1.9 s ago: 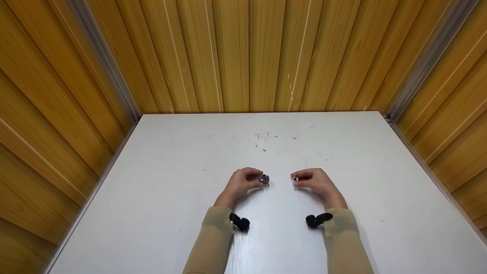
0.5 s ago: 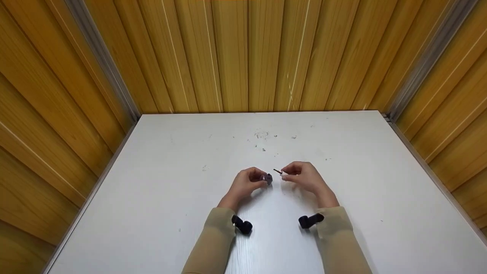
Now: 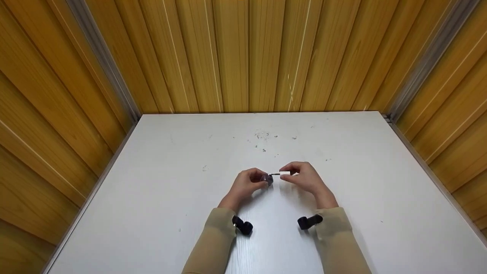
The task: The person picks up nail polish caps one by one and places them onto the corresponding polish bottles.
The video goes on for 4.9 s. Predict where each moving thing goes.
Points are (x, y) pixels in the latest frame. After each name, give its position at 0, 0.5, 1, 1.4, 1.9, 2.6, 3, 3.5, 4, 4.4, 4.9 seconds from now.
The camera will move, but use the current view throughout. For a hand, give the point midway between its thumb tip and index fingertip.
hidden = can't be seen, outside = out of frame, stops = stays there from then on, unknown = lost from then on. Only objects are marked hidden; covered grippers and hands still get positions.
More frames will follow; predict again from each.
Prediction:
white nail polish cap with brush: (284, 174) (283, 174) (279, 174) (277, 175) (275, 175) stops
right hand: (285, 177) (283, 178) (281, 176) (278, 178) (276, 179) (276, 175) stops

